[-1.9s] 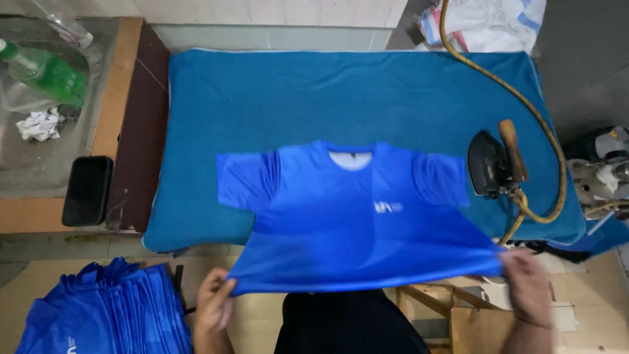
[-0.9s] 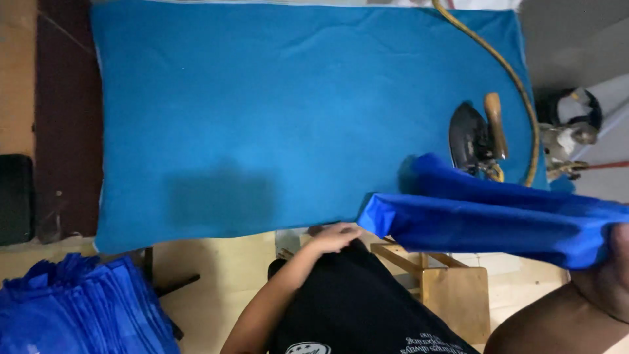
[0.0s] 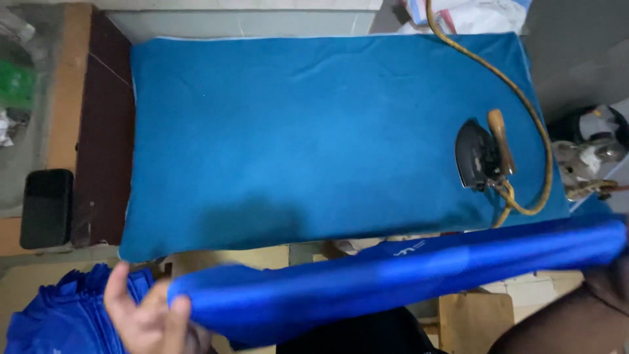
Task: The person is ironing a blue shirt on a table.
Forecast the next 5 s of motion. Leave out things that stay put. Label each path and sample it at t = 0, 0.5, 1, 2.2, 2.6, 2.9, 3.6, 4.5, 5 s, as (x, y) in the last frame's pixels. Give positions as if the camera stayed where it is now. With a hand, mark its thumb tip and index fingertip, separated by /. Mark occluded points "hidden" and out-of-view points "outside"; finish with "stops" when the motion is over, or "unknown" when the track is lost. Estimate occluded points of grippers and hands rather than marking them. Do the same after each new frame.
blue T-shirt with white logo: (393, 275) (339, 155) (327, 125) (327, 125) (327, 125) (327, 125) (327, 125) (326, 130) (329, 131)
black steam iron with wooden handle: (482, 152) (482, 152) (482, 152) (469, 147) (352, 168) (313, 179) (383, 186) (472, 198) (484, 189)
left hand: (192, 293)/(142, 262) (212, 76)/(198, 67) (301, 160)/(283, 134) (378, 229)/(376, 195) (300, 186)/(285, 162) (274, 185)/(265, 162) (253, 174)/(250, 154) (261, 205)/(262, 193) (252, 194)/(251, 191)
right hand: (615, 207)/(614, 196) (465, 66)/(470, 59) (377, 152)/(385, 124) (474, 149)/(482, 140) (339, 165)/(341, 145) (296, 186)/(299, 167) (370, 166)/(383, 160) (463, 189)/(486, 164) (419, 191)/(416, 185)

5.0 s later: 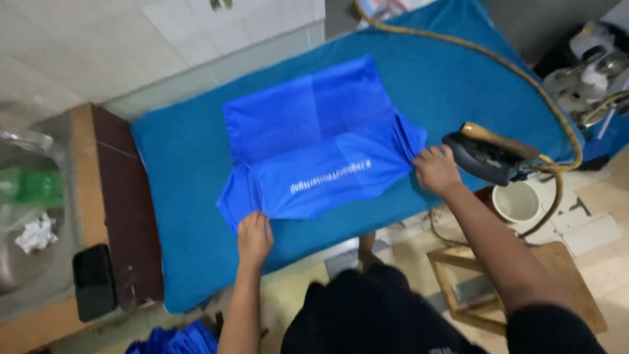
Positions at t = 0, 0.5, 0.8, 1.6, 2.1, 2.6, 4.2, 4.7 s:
blue T-shirt with white logo: (319, 143) (456, 317) outside outside (553, 265) stops
blue T-shirt with white logo: (162, 344) (162, 344) (162, 344) (162, 344) (162, 344) (162, 344) outside outside
left hand: (266, 221)/(265, 217) (328, 213)/(326, 212) (493, 227)/(488, 226) outside (411, 321)/(407, 298) unknown
right hand: (420, 170)/(415, 165) outside outside outside (478, 323)/(477, 309) (450, 287)/(452, 275) unknown

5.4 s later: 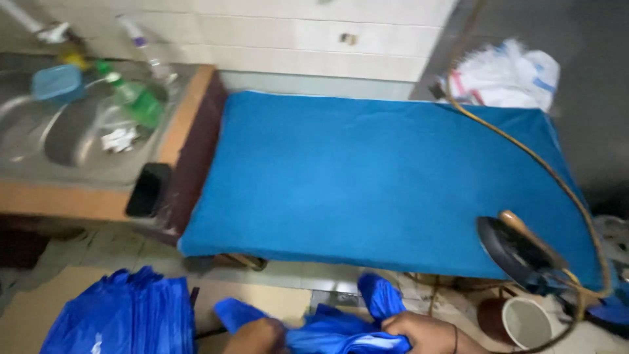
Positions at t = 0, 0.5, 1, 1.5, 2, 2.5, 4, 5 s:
blue T-shirt with white logo: (339, 329) (422, 298) (407, 291) (379, 152) (362, 190) (367, 186) (357, 182) (358, 166)
left hand: (283, 347)/(282, 336) (381, 286)/(386, 276) unknown
right hand: outside/(391, 349) (443, 312)/(427, 284) (598, 302)/(593, 293) (485, 160)/(501, 153) (464, 200)/(475, 199) (457, 250)/(468, 259) (448, 223)/(455, 228) (429, 248)/(439, 230)

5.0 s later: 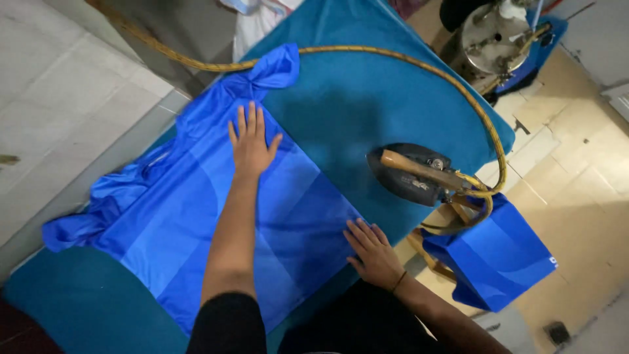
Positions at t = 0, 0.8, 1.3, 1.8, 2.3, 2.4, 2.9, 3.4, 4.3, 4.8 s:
black steam iron with wooden handle: (413, 173) (401, 178) (359, 226) (277, 132) (289, 171) (312, 187) (364, 223) (307, 281) (310, 228) (265, 321)
left hand: (279, 139)/(257, 111) (365, 265)/(358, 230) (264, 123)/(264, 104) (287, 183)/(284, 174) (348, 278)/(336, 252) (293, 290)/(275, 278) (222, 348)/(219, 352) outside outside (225, 349)/(219, 351)
right hand: (350, 259)/(346, 232) (394, 184)/(381, 153) (337, 232)/(346, 208) (253, 130)/(261, 110) (274, 193)/(268, 174) (302, 212)/(289, 195) (368, 253)/(344, 238) (289, 323)/(284, 299) (284, 255)/(275, 223) outside/(230, 353)

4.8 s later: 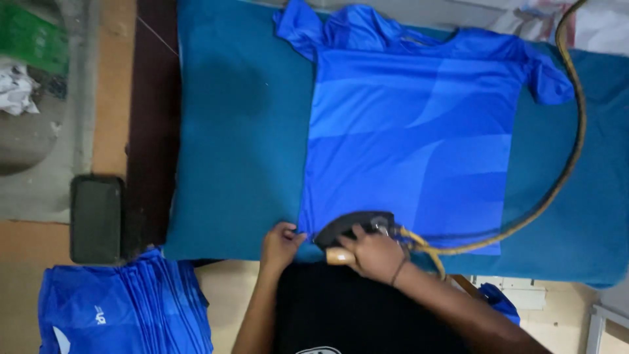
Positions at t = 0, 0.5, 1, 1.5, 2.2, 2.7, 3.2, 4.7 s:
blue T-shirt with white logo: (413, 138) (413, 138) (413, 138) (413, 138) (413, 138) (413, 138) (413, 138) (399, 138)
black steam iron with wooden handle: (354, 238) (317, 227) (316, 222) (327, 98) (306, 175) (301, 223) (358, 215) (555, 239)
left hand: (301, 227)/(290, 223) (331, 52)/(327, 54) (312, 52)/(306, 48) (300, 231)/(293, 232) (311, 250)/(307, 236) (272, 274)/(269, 261) (313, 263)/(310, 232) (292, 225)/(283, 225)
right hand: (347, 262)/(339, 237) (307, 250)/(302, 222) (315, 244)/(307, 216) (321, 83)/(332, 74) (294, 174)/(299, 159) (291, 243)/(288, 223) (353, 210)/(358, 192) (502, 250)/(511, 249)

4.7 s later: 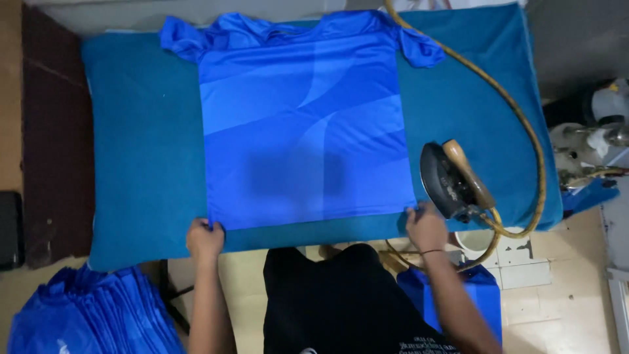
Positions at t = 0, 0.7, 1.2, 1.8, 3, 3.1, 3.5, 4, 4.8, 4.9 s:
blue T-shirt with white logo: (307, 123) (306, 137) stops
black steam iron with wooden handle: (455, 181) (455, 181) (415, 197) (382, 119) (298, 112) (290, 86) (267, 183) (226, 109) (251, 205) (263, 183)
left hand: (214, 221)/(207, 222) (208, 267)/(197, 272) (328, 156)/(330, 141) (402, 76)/(413, 66) (238, 75)/(242, 53) (234, 73)/(241, 53) (234, 68)/(239, 49) (208, 63)/(212, 45) (198, 117)/(183, 95) (212, 164)/(200, 144)
right hand: (414, 205)/(425, 203) (437, 228)/(456, 223) (425, 210)/(433, 190) (380, 131)/(387, 114) (300, 121)/(299, 101) (290, 94)/(291, 78) (274, 196)/(267, 186) (230, 123)/(220, 102) (255, 220)/(246, 198) (260, 185)/(255, 162)

